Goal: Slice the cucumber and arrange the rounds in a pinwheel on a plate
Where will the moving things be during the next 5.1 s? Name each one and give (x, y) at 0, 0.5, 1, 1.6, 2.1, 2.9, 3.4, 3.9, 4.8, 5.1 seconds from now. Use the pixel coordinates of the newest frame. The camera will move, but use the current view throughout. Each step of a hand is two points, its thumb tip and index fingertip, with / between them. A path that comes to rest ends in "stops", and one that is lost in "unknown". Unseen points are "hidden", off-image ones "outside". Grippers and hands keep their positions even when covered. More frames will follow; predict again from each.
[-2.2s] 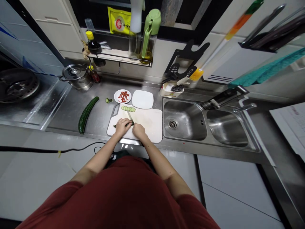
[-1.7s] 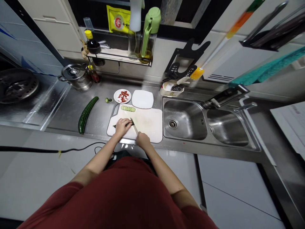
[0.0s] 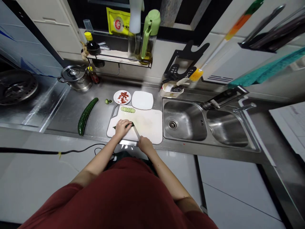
kitchen knife with black handle: (136, 131) (136, 130) (133, 124) (138, 133) (144, 128) (148, 129) stops
thin cucumber round: hidden (132, 122) (132, 123) (137, 123) (141, 124) (141, 122) (140, 124) (133, 113) (135, 111) (135, 111)
left hand: (131, 124)/(132, 124) (131, 124)/(132, 124) (131, 125)/(132, 123) (131, 124)/(132, 123) (131, 123)/(131, 121) (140, 122)/(140, 117) (140, 122)/(139, 122) (132, 113)/(132, 112) (133, 110)/(134, 111) (131, 109)/(133, 107)
right hand: (141, 141)/(140, 141) (140, 138)/(140, 138) (138, 134)/(137, 133) (143, 140)/(142, 141) (150, 136)/(150, 134) (153, 135)/(155, 127) (154, 137)/(155, 130) (156, 138)/(158, 132) stops

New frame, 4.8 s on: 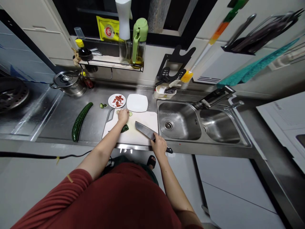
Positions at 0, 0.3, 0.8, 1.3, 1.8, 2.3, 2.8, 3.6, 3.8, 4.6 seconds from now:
kitchen knife with black handle: (145, 130) (145, 130) (145, 121) (138, 124) (136, 127) (131, 128) (130, 129) (132, 132) (132, 132) (131, 129)
left hand: (128, 113)/(129, 114) (126, 112)/(128, 110) (119, 116)/(119, 113) (126, 130)/(123, 128) (126, 131)/(124, 125) (125, 128)/(127, 126) stops
right hand: (153, 140)/(154, 134) (153, 139)/(154, 133) (148, 131)/(148, 129) (142, 134)/(141, 134) (140, 136)/(140, 136) (136, 136)/(136, 137) (135, 137)/(135, 137) (137, 141)/(137, 141) (137, 141)/(136, 141) (135, 137)/(134, 138)

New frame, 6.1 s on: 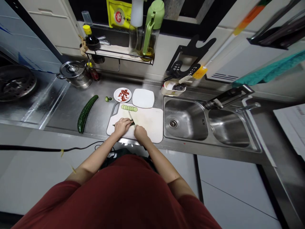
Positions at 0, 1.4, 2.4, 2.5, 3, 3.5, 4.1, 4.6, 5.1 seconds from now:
kitchen knife with black handle: (132, 120) (133, 122) (136, 128) (135, 126) (131, 119) (136, 128) (139, 130) (141, 126) (145, 130)
thin cucumber round: hidden hidden hidden hidden hidden hidden (133, 122) (144, 125) (143, 123)
left hand: (131, 124)/(132, 122) (131, 123)/(132, 122) (131, 123)/(132, 122) (131, 124)/(132, 122) (131, 123)/(133, 122) (131, 123)/(133, 122) (130, 121)/(131, 120) (127, 117)/(127, 116) (144, 126)/(144, 121)
right hand: (137, 129)/(136, 129) (138, 132)/(136, 131) (140, 137)/(139, 137) (139, 135)/(138, 135) (137, 130)/(135, 128) (141, 138)/(140, 137) (144, 140)/(144, 141) (146, 137)/(149, 130) (147, 136)/(149, 127)

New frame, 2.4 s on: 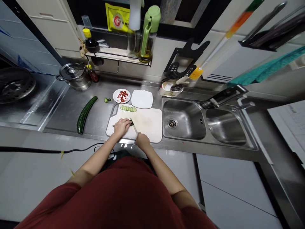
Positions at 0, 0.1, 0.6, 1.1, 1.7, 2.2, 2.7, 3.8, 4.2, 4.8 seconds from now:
kitchen knife with black handle: (135, 128) (134, 126) (130, 119) (135, 128) (138, 130) (140, 126) (144, 130) (144, 127) (145, 126) (146, 123)
partly cut cucumber: (122, 124) (122, 124) (122, 124) (122, 124) (121, 123) (121, 121) (120, 121) (120, 121) (123, 120) (121, 117)
thin cucumber round: hidden hidden hidden hidden (132, 122) (143, 125) (142, 123) (136, 110) stops
left hand: (130, 124)/(132, 123) (130, 124)/(132, 123) (130, 124)/(132, 123) (130, 123)/(132, 122) (129, 121)/(131, 120) (126, 118)/(127, 116) (143, 126)/(143, 121) (136, 110)/(136, 109) (132, 114)/(129, 111) (125, 121)/(125, 115)
right hand: (140, 137)/(138, 137) (138, 135)/(137, 135) (136, 130)/(135, 128) (140, 138)/(139, 137) (143, 140)/(143, 140) (145, 136)/(148, 130) (146, 136)/(148, 127) (150, 138)/(152, 131) (151, 136)/(153, 131) (151, 134)/(152, 130)

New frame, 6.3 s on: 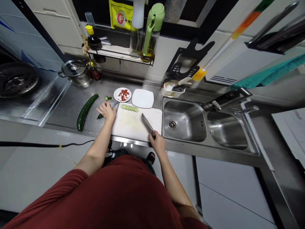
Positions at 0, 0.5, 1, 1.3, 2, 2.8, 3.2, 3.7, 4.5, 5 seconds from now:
kitchen knife with black handle: (147, 124) (148, 123) (149, 124) (149, 124) (135, 125) (134, 125) (133, 124) (136, 128) stops
thin cucumber round: (136, 110) (136, 110) (136, 110) (134, 113) (129, 118) stops
left hand: (115, 107)/(110, 102) (135, 111)/(134, 109) (134, 111)/(136, 110) unknown
right hand: (151, 135)/(152, 131) (152, 135)/(153, 132) (152, 135)/(154, 132) (152, 134)/(152, 134) (141, 134)/(140, 134) (140, 136)/(139, 135) (139, 134)/(138, 133) (142, 138)/(141, 138) stops

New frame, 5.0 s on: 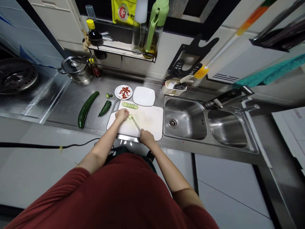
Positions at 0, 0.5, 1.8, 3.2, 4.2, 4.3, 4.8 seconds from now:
kitchen knife with black handle: (136, 125) (135, 123) (143, 127) (148, 126) stops
thin cucumber round: (131, 116) (130, 117) (131, 117) (123, 109) stops
left hand: (128, 115)/(128, 114) (129, 114)/(128, 114) (130, 116)/(130, 115) (120, 108)/(120, 108) (136, 108)/(135, 105) stops
right hand: (143, 135)/(142, 134) (141, 131)/(140, 131) (147, 136)/(147, 137) (152, 134)/(151, 135) stops

